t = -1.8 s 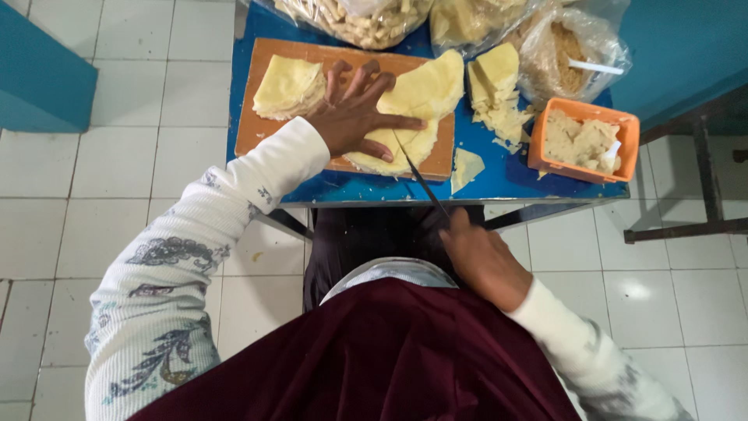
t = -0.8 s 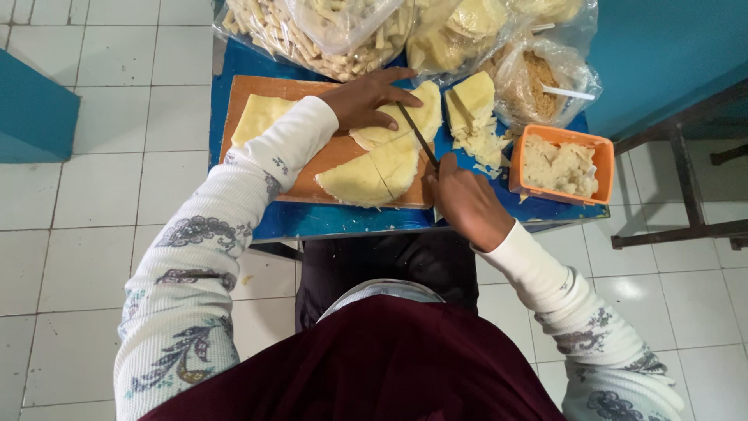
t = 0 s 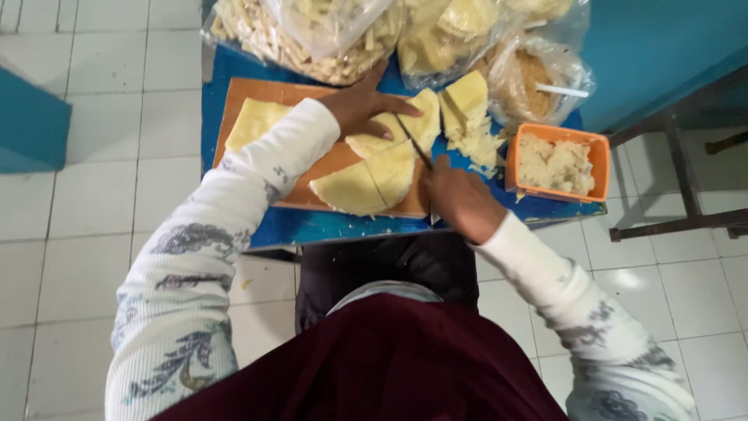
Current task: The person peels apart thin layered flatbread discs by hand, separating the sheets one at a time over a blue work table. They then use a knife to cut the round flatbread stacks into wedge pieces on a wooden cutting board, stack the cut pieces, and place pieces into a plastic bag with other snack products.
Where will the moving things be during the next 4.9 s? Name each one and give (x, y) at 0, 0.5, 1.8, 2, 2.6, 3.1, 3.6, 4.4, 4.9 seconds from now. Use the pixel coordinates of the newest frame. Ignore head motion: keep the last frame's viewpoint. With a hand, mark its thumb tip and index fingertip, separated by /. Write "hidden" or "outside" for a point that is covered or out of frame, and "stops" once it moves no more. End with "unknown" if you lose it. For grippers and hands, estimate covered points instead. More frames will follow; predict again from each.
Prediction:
kitchen knife with wooden handle: (420, 150) (420, 153) (256, 83) (256, 80) (281, 80) stops
wedge stack of flatbread: (348, 189) (348, 189) (348, 189) (348, 189) (353, 199) (306, 156) (267, 108) (260, 117) (260, 117)
wedge stack of flatbread: (392, 172) (392, 172) hidden hidden (395, 162) (406, 161) (428, 81) (426, 121) (429, 141)
wedge stack of flatbread: (374, 139) (374, 139) (374, 139) (374, 139) (374, 139) (374, 139) (374, 139) (387, 135) (408, 154)
wedge stack of flatbread: (424, 115) (424, 115) (424, 115) (424, 115) (424, 115) (424, 115) (424, 115) (424, 115) (436, 166)
left hand: (385, 135)/(415, 109) (385, 134)/(414, 107) (373, 170)/(350, 142) (374, 172)/(351, 146) (356, 182)/(344, 152) (274, 126)/(272, 115) (250, 93)/(234, 96) (382, 130)/(362, 109) (410, 145)/(401, 123)
right hand: (425, 177)/(442, 174) (423, 173)/(441, 172) (278, 79)/(265, 55) (273, 80)/(266, 58) (398, 162)/(353, 142) (411, 165)/(398, 142) (436, 70)/(421, 59) (426, 134)/(416, 98) (442, 150)/(423, 112)

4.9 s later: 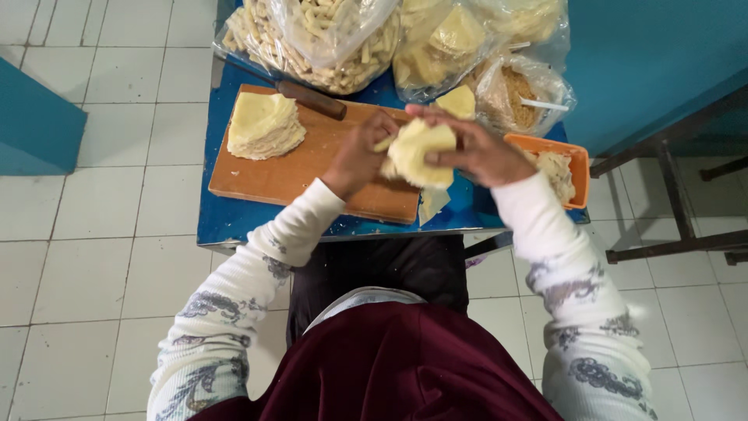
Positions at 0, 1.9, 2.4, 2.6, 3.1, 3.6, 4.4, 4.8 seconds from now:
clear plastic bag of flatbread wedges: (439, 50) (437, 50) (436, 48) (437, 45) (441, 44) (449, 32) (451, 15) (448, 19)
left hand: (405, 156)/(397, 135) outside outside (442, 3)/outside unknown
right hand: (434, 158)/(417, 124) outside (428, 1)/outside outside (442, 29)/(463, 6) (451, 62)/(440, 30) (411, 20)/outside (427, 24)/outside

